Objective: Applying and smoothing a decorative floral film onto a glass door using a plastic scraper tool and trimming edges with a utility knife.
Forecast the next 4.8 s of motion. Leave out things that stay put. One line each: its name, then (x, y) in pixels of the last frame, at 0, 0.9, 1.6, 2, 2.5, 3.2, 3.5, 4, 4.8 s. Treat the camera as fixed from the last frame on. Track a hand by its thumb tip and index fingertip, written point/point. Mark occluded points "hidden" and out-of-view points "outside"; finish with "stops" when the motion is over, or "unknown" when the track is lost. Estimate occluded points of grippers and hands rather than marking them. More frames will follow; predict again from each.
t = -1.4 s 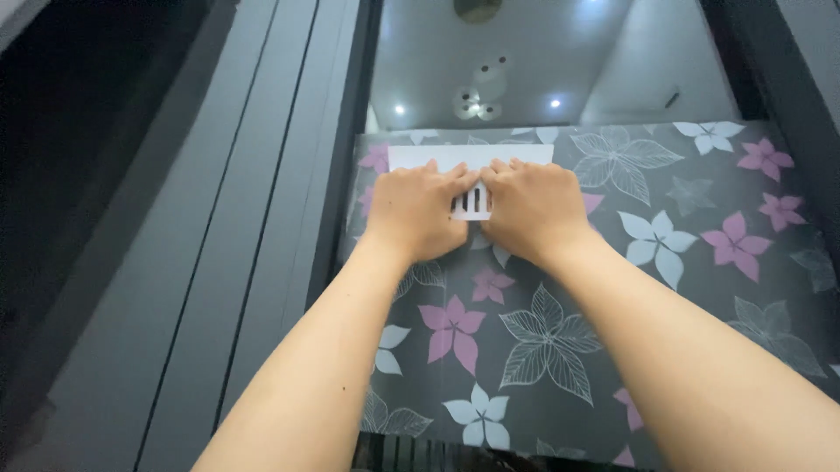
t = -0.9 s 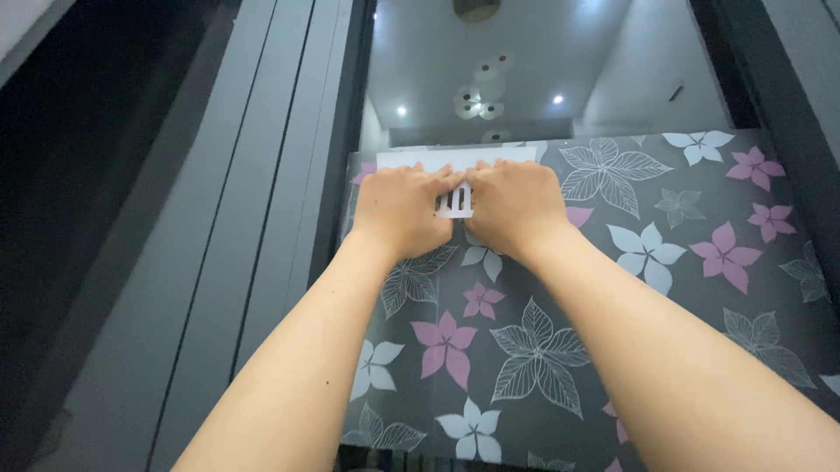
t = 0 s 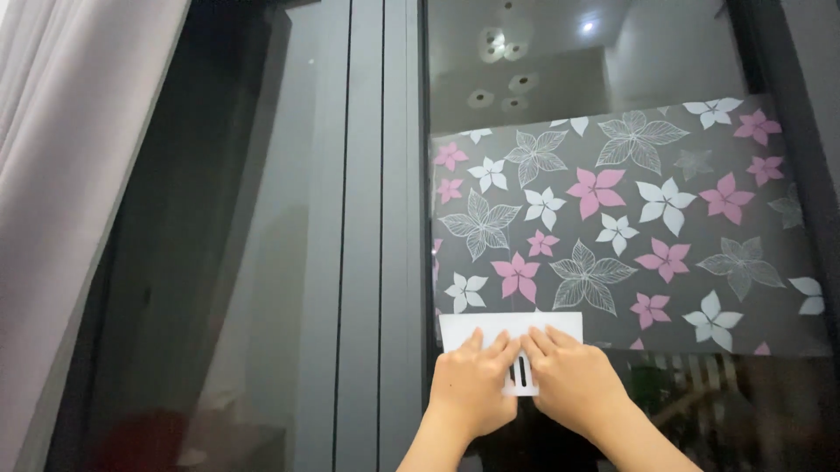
white plastic scraper: (513, 346) (501, 329) (493, 271) (487, 233) (479, 188) (477, 147) (475, 158) (479, 199) (496, 333)
left hand: (502, 388)/(516, 341) (496, 375)/(508, 324) (477, 311)/(496, 272) (472, 268)/(490, 233) (475, 216)/(485, 187) (466, 182)/(482, 148) (460, 190)/(478, 158) (463, 233)/(481, 200) (485, 379)/(502, 332)
right hand: (542, 371)/(527, 339) (534, 343)/(523, 327) (523, 289)/(521, 282) (514, 244)/(517, 246) (507, 197)/(512, 199) (502, 157)/(507, 157) (496, 166)/(502, 170) (496, 215)/(506, 214) (527, 364)/(522, 347)

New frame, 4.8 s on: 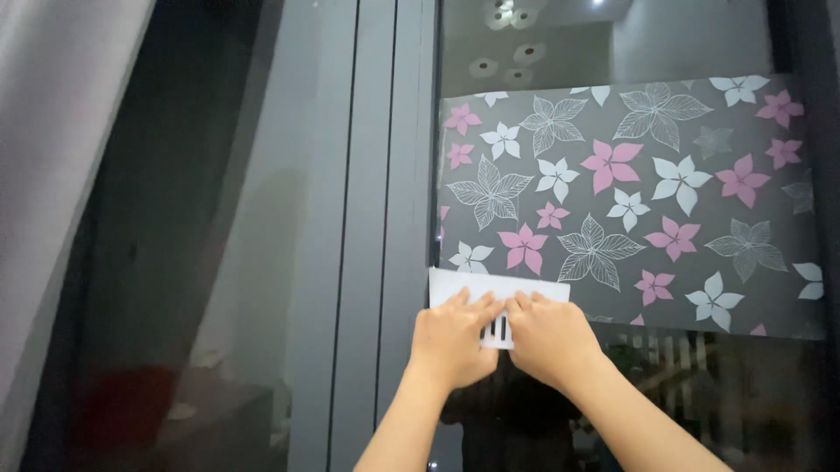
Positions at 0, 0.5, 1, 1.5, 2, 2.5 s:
white plastic scraper: (497, 304) (511, 354) (636, 246) (512, 246) (480, 248) (471, 248)
left hand: (485, 347)/(505, 303) (472, 380)/(495, 344) (436, 363)/(419, 284) (426, 365)/(419, 283) stops
right hand: (525, 335)/(521, 319) (558, 372)/(546, 369) (625, 267)/(632, 258) (510, 263)/(514, 262) (478, 264)/(480, 264) (470, 265)/(468, 264)

